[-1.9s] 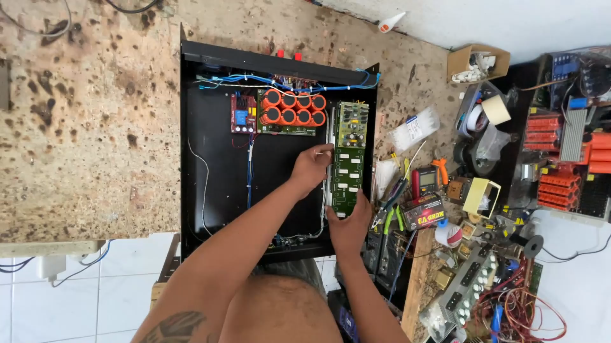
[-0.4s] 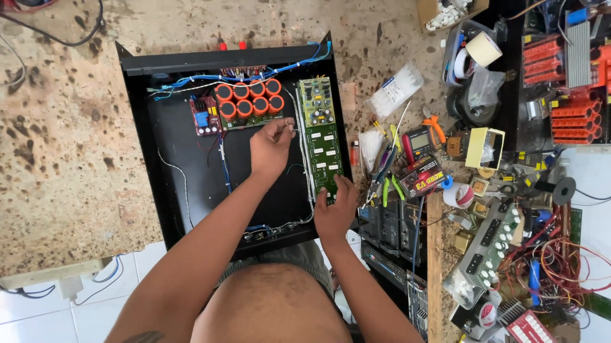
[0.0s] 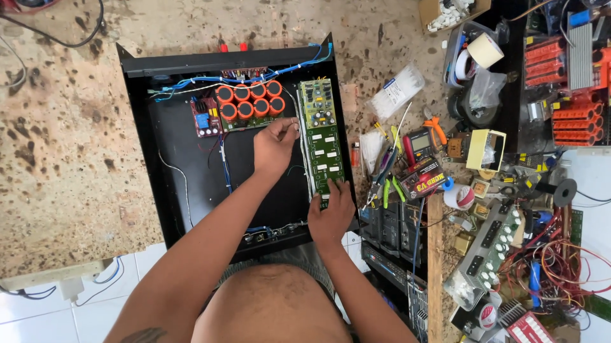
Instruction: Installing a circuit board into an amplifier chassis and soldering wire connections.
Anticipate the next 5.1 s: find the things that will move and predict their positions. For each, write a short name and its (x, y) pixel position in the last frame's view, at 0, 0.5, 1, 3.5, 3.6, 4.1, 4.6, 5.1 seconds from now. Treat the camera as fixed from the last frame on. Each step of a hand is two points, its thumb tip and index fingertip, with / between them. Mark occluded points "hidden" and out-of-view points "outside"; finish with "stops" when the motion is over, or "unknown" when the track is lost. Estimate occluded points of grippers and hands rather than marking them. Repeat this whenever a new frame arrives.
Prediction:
orange-handled soldering iron: hidden hidden outside hidden outside outside outside (100, 310)
blue solder spool: (448, 185) (448, 185) (448, 185) (450, 195) (453, 192) (482, 210) (341, 241) (199, 180)
left hand: (294, 128)/(296, 122) (297, 131)/(295, 119) (264, 142)/(261, 123) unknown
right hand: (319, 194)/(329, 181) (321, 195)/(331, 182) (317, 195)/(327, 183) (448, 198)/(462, 191) (456, 194)/(463, 192) (492, 203)/(482, 202) (347, 242)/(332, 227) (193, 191)/(189, 176)

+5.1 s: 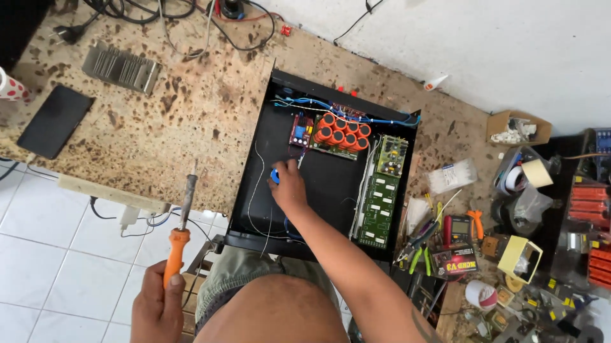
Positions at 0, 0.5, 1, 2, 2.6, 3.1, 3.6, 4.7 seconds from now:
orange-handled soldering iron: (180, 234) (291, 228) (414, 302) (422, 300) (439, 260) (449, 226) hidden (394, 308)
thin strand of solder wire: (269, 229) (264, 213) (259, 228) (347, 267) (360, 214) (335, 190) (336, 184) (339, 178)
left hand: (176, 276)/(180, 271) (270, 264)/(265, 259) (271, 260)/(249, 258) (374, 285)/(374, 271) (372, 249)/(366, 254) (370, 200)/(374, 197) (369, 176)/(369, 177) (371, 177)/(371, 177)
right hand: (270, 181)/(274, 168) (298, 264)/(286, 245) (383, 308)/(386, 306) (382, 306)/(399, 308) (399, 255)/(416, 260) (429, 234)/(437, 233) unknown

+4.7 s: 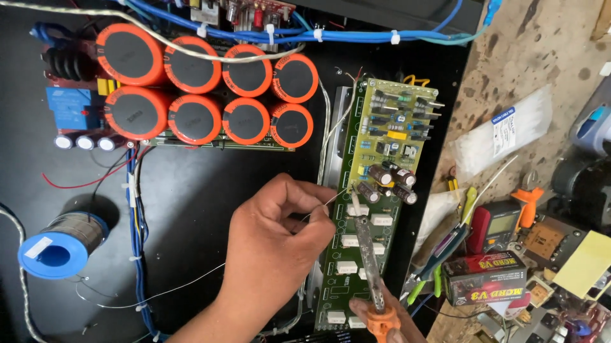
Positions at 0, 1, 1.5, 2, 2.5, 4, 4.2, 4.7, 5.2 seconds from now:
orange-handled soldering iron: (378, 301) (378, 298) (388, 307) (382, 299) (380, 299) (382, 300) (383, 301) (392, 306) (388, 319)
thin strand of solder wire: (210, 272) (203, 273) (204, 274) (205, 272) (209, 269) (175, 293) stops
white shielded signal wire: (332, 135) (332, 135) (332, 135) (332, 135) (332, 135) (324, 179) (336, 200) (331, 225) (329, 204)
left hand: (320, 220)/(317, 228) (320, 221)/(318, 227) (326, 218)/(327, 224) (327, 219)/(326, 225) (331, 214)/(330, 224) (338, 196)/(346, 184) (337, 223)/(353, 202) (331, 241)/(335, 224) (317, 208)/(326, 202)
right hand: (379, 281)/(364, 303) (381, 283)/(368, 300) (384, 287)/(358, 304) (383, 288)/(364, 304) (390, 298)/(361, 305) (354, 324)/(350, 312) (363, 324)/(354, 309) (381, 325)/(364, 306) (385, 324)/(382, 323)

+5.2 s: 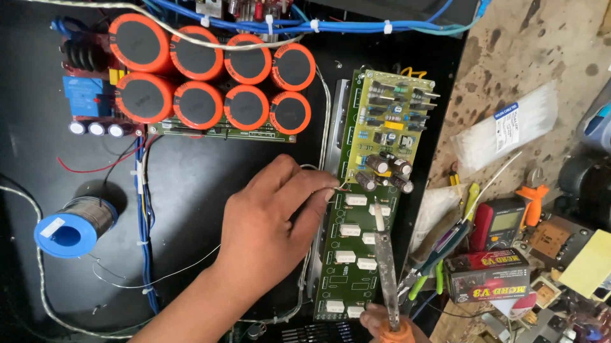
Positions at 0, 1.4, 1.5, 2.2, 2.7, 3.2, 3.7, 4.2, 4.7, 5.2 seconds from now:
orange-handled soldering iron: (392, 313) (380, 295) (381, 294) (383, 291) (388, 300) (403, 318) stops
left hand: (322, 188)/(332, 182) (322, 191)/(335, 183) (323, 191)/(337, 184) (325, 190)/(335, 184) (323, 191)/(334, 185) (325, 194)/(334, 188) (326, 194)/(334, 189) (333, 194)/(334, 182) (336, 187)/(334, 184) (331, 190)/(334, 184)
right hand: (390, 317)/(387, 317) (389, 315)/(370, 297) (390, 315)/(369, 296) (387, 311)/(369, 294) (384, 292)/(370, 302) (387, 317)/(377, 321) (388, 321)/(386, 324) (398, 328)/(382, 324) unknown

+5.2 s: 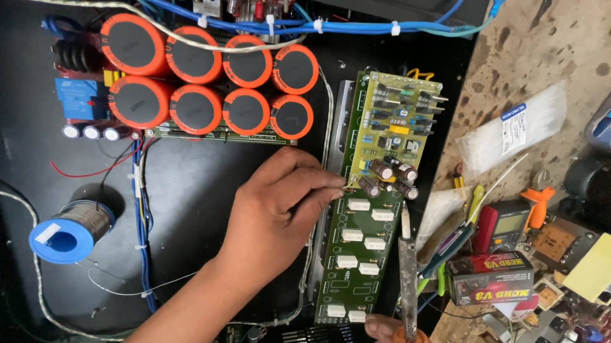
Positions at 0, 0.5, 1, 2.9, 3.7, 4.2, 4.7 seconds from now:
orange-handled soldering iron: (410, 316) (410, 316) (395, 318) (462, 327) (477, 334) (456, 339) (412, 325)
white shielded signal wire: (339, 188) (337, 188) (328, 196) (347, 194) (336, 195) (332, 194) (325, 200)
left hand: (336, 189)/(340, 183) (343, 190)/(339, 187) (345, 190)/(343, 197) (347, 184)/(350, 188) (327, 197)/(328, 205) (341, 196)/(335, 190) (341, 198)/(343, 203)
right hand: (399, 328)/(381, 322) (391, 318)/(378, 322) (376, 319)/(376, 322) outside/(414, 322) outside/(453, 340) outside (413, 326)/(400, 328)

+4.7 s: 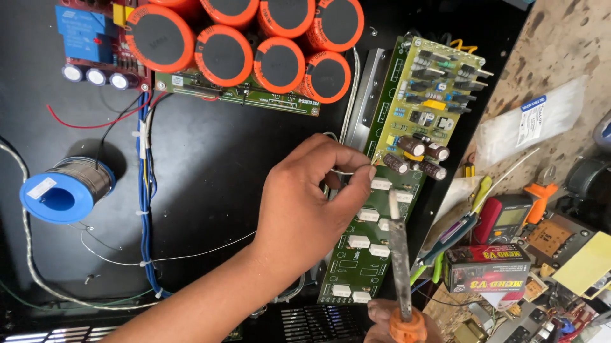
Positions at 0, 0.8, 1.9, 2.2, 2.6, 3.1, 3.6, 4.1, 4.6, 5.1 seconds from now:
orange-handled soldering iron: (405, 309) (400, 286) (401, 283) (424, 309) (430, 311) (428, 312) (425, 310) (422, 306) outside outside
white shielded signal wire: (348, 173) (349, 175) (347, 175) (347, 178) (350, 176) (350, 176) (351, 174) (348, 167) (334, 163) (334, 163)
left hand: (366, 173)/(368, 178) (371, 172)/(368, 183) (369, 173)/(367, 186) (370, 174)/(366, 188) (372, 176)/(367, 188) (371, 176)/(365, 189) (373, 173)/(369, 183) (361, 172)/(365, 161) (328, 218)/(346, 194) outside
right hand: (406, 309)/(392, 311) (417, 312)/(392, 303) (401, 299)/(386, 294) outside/(396, 315) (411, 336)/(397, 312) (396, 321)/(388, 309) (407, 321)/(387, 309) (420, 332)/(401, 307) outside outside

